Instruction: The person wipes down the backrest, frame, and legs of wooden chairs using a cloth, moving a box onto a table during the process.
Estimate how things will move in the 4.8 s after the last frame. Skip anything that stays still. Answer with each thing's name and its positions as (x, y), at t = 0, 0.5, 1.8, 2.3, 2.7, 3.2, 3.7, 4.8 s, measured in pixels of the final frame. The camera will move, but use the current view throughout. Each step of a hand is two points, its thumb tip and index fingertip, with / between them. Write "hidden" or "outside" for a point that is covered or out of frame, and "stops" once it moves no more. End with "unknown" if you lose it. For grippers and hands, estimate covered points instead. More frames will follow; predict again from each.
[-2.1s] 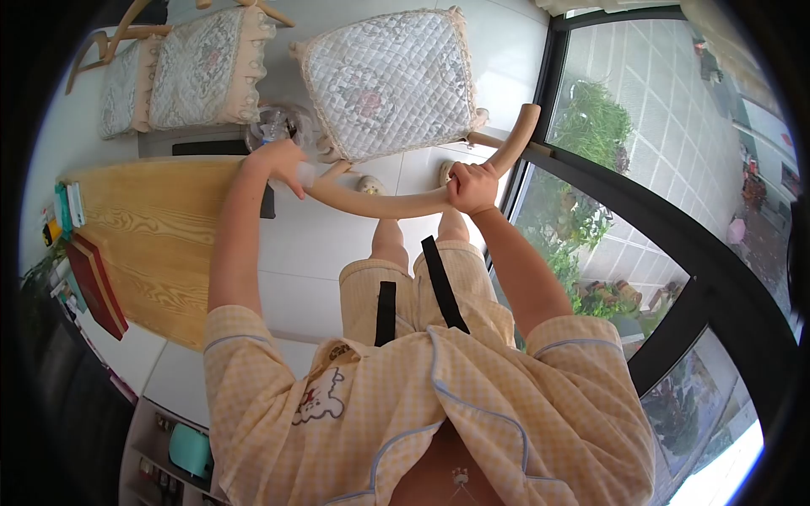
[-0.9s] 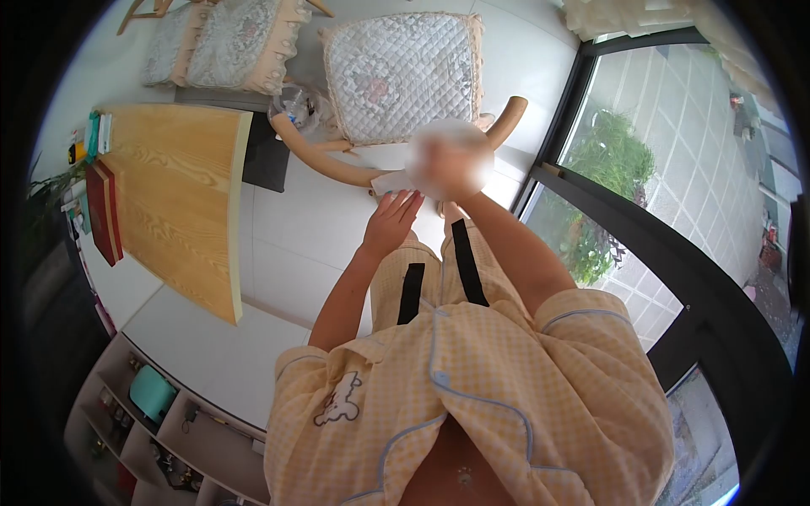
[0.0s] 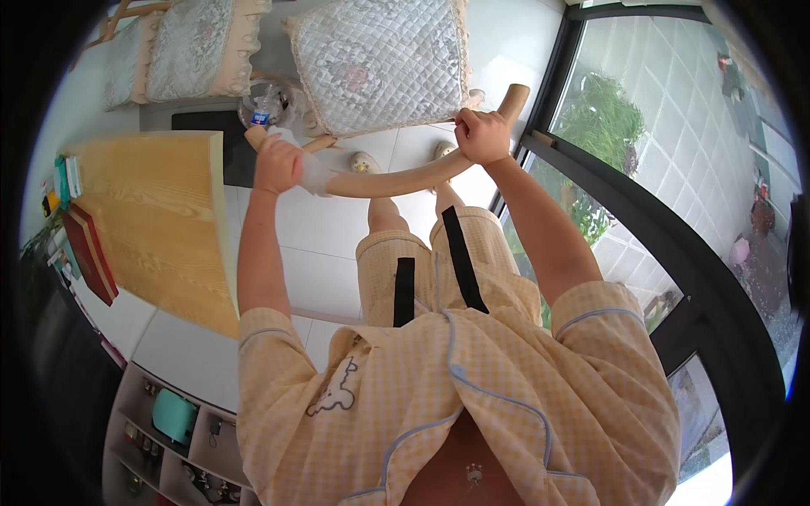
white wiping cloth: (301, 164) (413, 179) (392, 184) (449, 156) (341, 174) (477, 133) (525, 92) (501, 156)
left hand: (300, 156)/(299, 157) (428, 192)/(409, 168) (398, 199)/(394, 172) (466, 165)/(455, 154) (359, 193)/(358, 170) (488, 150)/(476, 134) (518, 93)/(520, 75) (496, 168)/(492, 156)
right hand: (462, 123)/(464, 125) (460, 123)/(463, 125) (460, 120)/(465, 122) (483, 113)/(483, 101) (505, 95)/(516, 73) (512, 96)/(519, 67) (551, 148)/(531, 135) (530, 184)/(528, 149)

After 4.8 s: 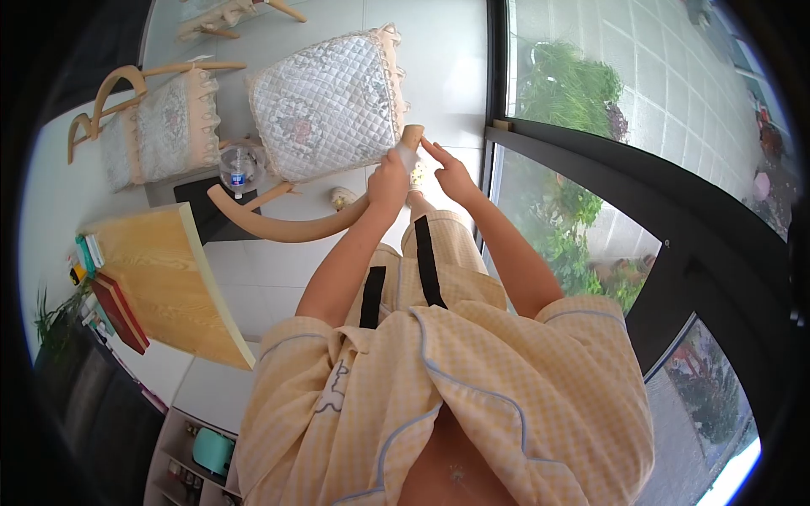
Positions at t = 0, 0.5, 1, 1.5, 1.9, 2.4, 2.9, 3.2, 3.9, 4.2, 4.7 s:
white wiping cloth: (405, 157) (407, 130) (396, 153) (353, 204) (401, 141) (408, 158) (436, 138) (389, 135) (389, 164) (357, 205) (331, 216)
left hand: (405, 169)/(395, 160) (372, 181)/(354, 155) (317, 216)/(310, 222) (305, 214)/(302, 223) (305, 216)/(302, 223) (307, 216)/(306, 223) (309, 217)/(308, 224) (309, 217)/(308, 223) (308, 218)/(306, 224) (307, 221)/(306, 225) (300, 217)/(296, 204)
right hand: (440, 173)/(423, 140) (390, 145)/(427, 126) (400, 138)/(399, 133) (320, 243)/(317, 224) (404, 178)/(387, 163) (414, 162)/(421, 145) (428, 116)/(421, 130) (400, 138)/(404, 137) (374, 183)/(388, 179) (349, 203)/(366, 208) (307, 216)/(317, 227)

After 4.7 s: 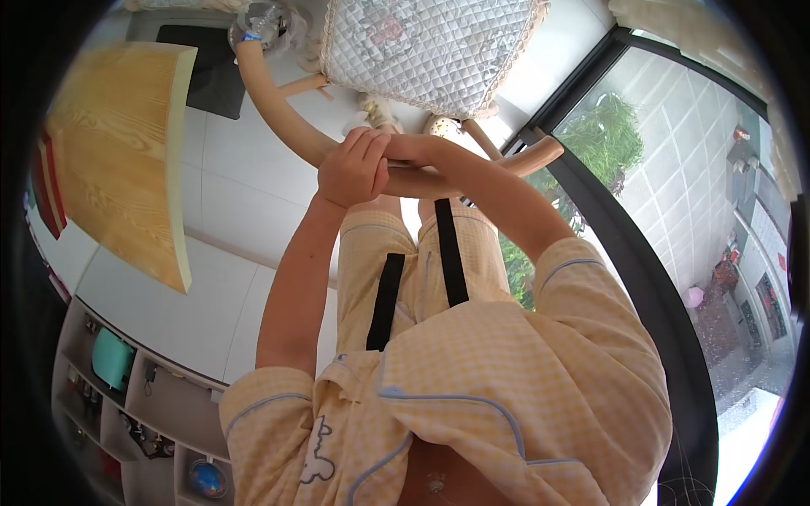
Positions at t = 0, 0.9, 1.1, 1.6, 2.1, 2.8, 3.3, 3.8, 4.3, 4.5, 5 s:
white wiping cloth: (395, 162) (313, 106) (295, 95) (390, 160) (240, 47) (272, 54) (494, 211) (519, 212) (480, 164) (465, 154) (486, 130)
left hand: (384, 158)/(387, 139) (284, 94)/(281, 57) (285, 92)/(281, 56) (279, 96)/(263, 60) (286, 100)/(262, 57) (279, 97)/(253, 61) (350, 124)/(344, 111) (430, 171)/(417, 174) (422, 181)/(408, 174) (423, 180)/(407, 165) (422, 187)/(410, 168)
right hand: (366, 148)/(364, 163) (283, 98)/(277, 110) (290, 98)/(289, 113) (381, 190)/(382, 181) (254, 28)/(246, 43) (274, 52)/(275, 56) (538, 226)/(514, 188) (530, 246)/(538, 203) (454, 150)/(475, 142) (464, 160)/(471, 155) (483, 128)/(506, 145)

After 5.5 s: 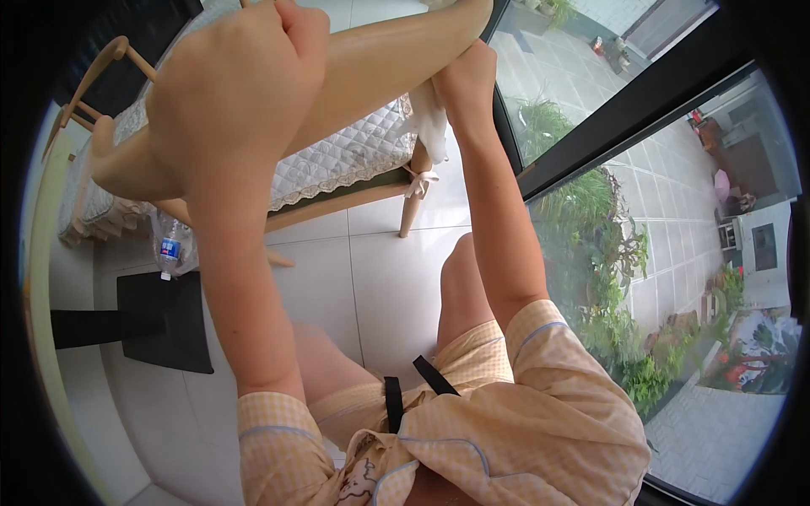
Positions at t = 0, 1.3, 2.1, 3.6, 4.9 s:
white wiping cloth: (429, 116) (443, 104) (418, 157) (467, 207) (210, 282)
left hand: (281, 16)/(259, 52) (270, 8)/(250, 46) (255, 11)/(236, 40) (219, 95)/(213, 62) (209, 298)/(195, 276)
right hand: (424, 44)/(435, 45) (424, 21)/(424, 18) (404, 151)/(428, 133) (519, 193)/(490, 162) (192, 201)/(153, 212)

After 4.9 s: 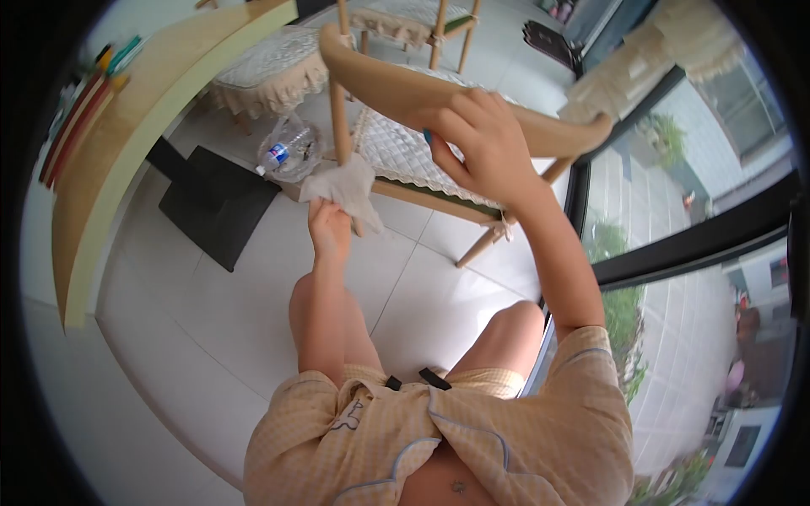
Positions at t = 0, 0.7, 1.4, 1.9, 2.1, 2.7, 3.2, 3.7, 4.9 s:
white wiping cloth: (343, 190) (322, 68) (339, 150) (354, 112) (356, 117) (356, 167) (360, 123) (360, 152) (360, 151)
left hand: (335, 199)/(332, 179) (354, 66)/(337, 70) (358, 145)/(343, 149) (355, 66)/(344, 71) (352, 56)/(347, 61) (358, 149)/(343, 148) (355, 60)/(347, 66) (356, 112)/(347, 118) (356, 119)/(345, 125)
right hand: (446, 135)/(428, 122) (371, 96)/(364, 55) stops

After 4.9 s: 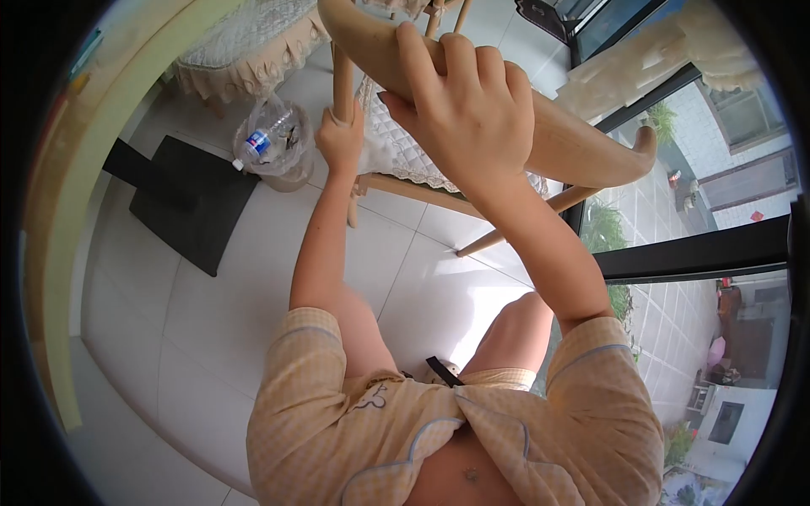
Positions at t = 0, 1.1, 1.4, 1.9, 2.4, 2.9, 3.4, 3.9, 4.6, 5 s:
white wiping cloth: (364, 145) (367, 181) (424, 194) (454, 204) (366, 178) (459, 214) (374, 195) (425, 194) (496, 240) (495, 243)
left hand: (361, 107)/(346, 114) (388, 167)/(358, 174) (471, 192)/(430, 193) (462, 216)/(488, 217) (378, 195)/(390, 178) (481, 228)/(488, 217) (391, 209)/(414, 198) (422, 210)/(439, 196) (489, 234)/(492, 218) (487, 230)/(490, 223)
right hand: (413, 90)/(417, 39) (619, 151)/(617, 148) (620, 152)/(617, 148) (634, 158)/(619, 145) (635, 159)/(620, 146) (633, 162)/(634, 154) (635, 162)/(636, 156) (637, 162)/(637, 157) (628, 168)/(633, 169) (617, 156)/(622, 142)

